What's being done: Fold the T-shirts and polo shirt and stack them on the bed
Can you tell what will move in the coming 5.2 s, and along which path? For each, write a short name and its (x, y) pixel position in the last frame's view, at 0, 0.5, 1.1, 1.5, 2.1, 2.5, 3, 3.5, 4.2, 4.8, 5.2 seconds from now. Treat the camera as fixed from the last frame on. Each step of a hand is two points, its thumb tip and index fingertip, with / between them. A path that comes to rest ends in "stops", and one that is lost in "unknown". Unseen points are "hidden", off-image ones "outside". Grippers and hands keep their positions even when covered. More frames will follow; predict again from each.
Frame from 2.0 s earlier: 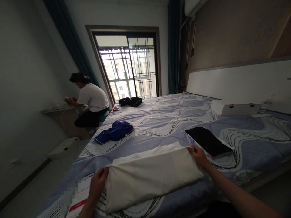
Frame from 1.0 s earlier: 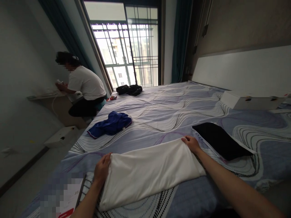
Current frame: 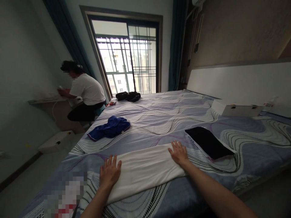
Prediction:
white T-shirt: (145, 170) (145, 170) (145, 170) (145, 170) (145, 170) (145, 170) (153, 164) (163, 160) (163, 160) (154, 175) (159, 177)
left hand: (119, 161)/(115, 155) (120, 160)/(116, 155) (127, 173)/(126, 162) (111, 179)/(111, 167) (108, 179)/(110, 168) (98, 179)/(102, 169) (98, 179)/(101, 170) (109, 178)/(109, 170) (149, 182)/(148, 170) (132, 195)/(133, 179) (133, 198)/(137, 182)
right hand: (170, 148)/(172, 141) (148, 170)/(151, 154) (162, 158)/(163, 149) (167, 156)/(168, 147) (109, 168)/(113, 157) (106, 216)/(110, 183) (127, 161)/(124, 162) (180, 157)/(181, 155) (172, 158)/(175, 154) (161, 166)/(162, 160) (172, 174)/(174, 165)

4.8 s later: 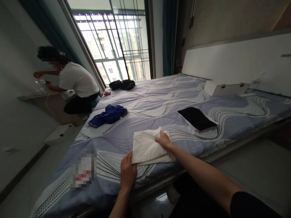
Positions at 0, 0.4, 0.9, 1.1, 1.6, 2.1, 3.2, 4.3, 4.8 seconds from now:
left hand: (134, 161)/(134, 150) (135, 163)/(137, 152) (136, 161)/(140, 150) (148, 144)/(150, 136) (147, 135)/(145, 130) (143, 134)/(140, 128) (139, 161)/(146, 160) (144, 138)/(141, 132) (139, 148)/(134, 143)
right hand: (156, 139)/(157, 135) (165, 144)/(167, 138) (164, 141)/(167, 131) (151, 143)/(150, 134) (154, 133)/(156, 127) (164, 136)/(170, 128) (154, 164)/(150, 153) (159, 133)/(162, 128) (166, 139)/(172, 134)

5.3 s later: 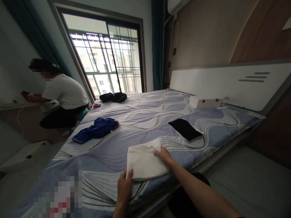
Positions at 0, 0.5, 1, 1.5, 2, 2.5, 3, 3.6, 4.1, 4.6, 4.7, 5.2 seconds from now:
white T-shirt: (145, 160) (184, 152) (184, 127) (185, 127) stops
left hand: (133, 169)/(134, 168) (167, 135)/(169, 134) (176, 130)/(174, 127) (181, 135)/(181, 127) (183, 140)/(184, 131) (183, 141)/(185, 133) (182, 141)/(185, 133) (182, 142)/(185, 134) (181, 141)/(185, 134) (180, 144)/(180, 137) (175, 147)/(173, 140) (128, 175)/(122, 166)
right hand: (155, 154)/(156, 151) (197, 149)/(195, 149) (191, 126)/(193, 127) (189, 128)/(197, 124) (172, 123)/(174, 119) (182, 128)/(184, 124) (176, 127)/(177, 122) (175, 118)/(176, 116) (185, 128)/(187, 124) (186, 130)/(186, 127) (185, 132)/(186, 128) (148, 165)/(149, 154)

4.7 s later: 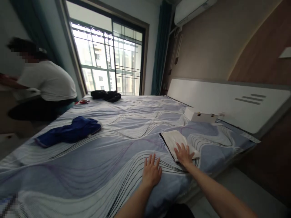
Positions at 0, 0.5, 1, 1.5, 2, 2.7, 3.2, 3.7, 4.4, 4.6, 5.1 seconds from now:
blue polo shirt: (70, 131) (70, 131) (70, 131) (70, 131) (67, 139) (103, 168) (131, 177) (125, 199) (117, 211) (117, 213) (119, 192)
left hand: (161, 169)/(160, 159) (87, 210)/(83, 193) (81, 174)/(77, 165) (86, 141)/(78, 137) (73, 145)/(73, 146) (78, 202)/(68, 192) (107, 194)/(107, 182) (106, 206)/(109, 202) (66, 190)/(77, 176) (68, 192)/(75, 186) (78, 167)/(83, 157)
right hand: (175, 151)/(177, 145) (121, 195)/(126, 176) (101, 187)/(107, 169) (104, 185)/(106, 167) (104, 184)/(106, 168) (123, 170)/(122, 179) (153, 178)/(157, 168) (133, 202)/(128, 193) (140, 155)/(141, 153) (142, 164)/(143, 164) (135, 144)/(136, 144)

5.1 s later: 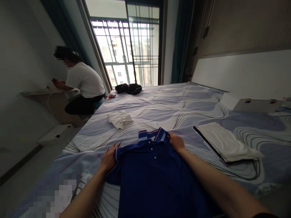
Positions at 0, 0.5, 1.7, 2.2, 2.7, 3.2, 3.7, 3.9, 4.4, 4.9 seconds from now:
blue polo shirt: (157, 180) (154, 165) (157, 182) (165, 196) (162, 192) (154, 172) (156, 172) (155, 169) (151, 162) (153, 162)
left hand: (119, 154)/(121, 146) (121, 136)/(123, 130) unknown
right hand: (168, 136)/(168, 136) (160, 122)/(162, 121) (190, 217)/(184, 206) outside (212, 182)/(216, 174) (188, 144)/(189, 145) (190, 130)/(192, 128) (171, 125)/(173, 122) (162, 119)/(166, 119) (166, 126)/(164, 121)

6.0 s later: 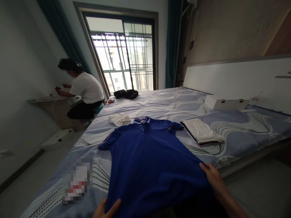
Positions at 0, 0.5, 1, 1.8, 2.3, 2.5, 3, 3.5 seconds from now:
blue polo shirt: (152, 165) (154, 173) (151, 160) (146, 152) (146, 151) (146, 152) (147, 155) (145, 155)
right hand: (199, 164)/(196, 167) (216, 191)/(211, 195) (177, 175)/(175, 165) (119, 141)/(121, 135) (113, 126)/(118, 133) (115, 137)/(119, 133) (132, 134)/(130, 130) (132, 137)/(130, 135)

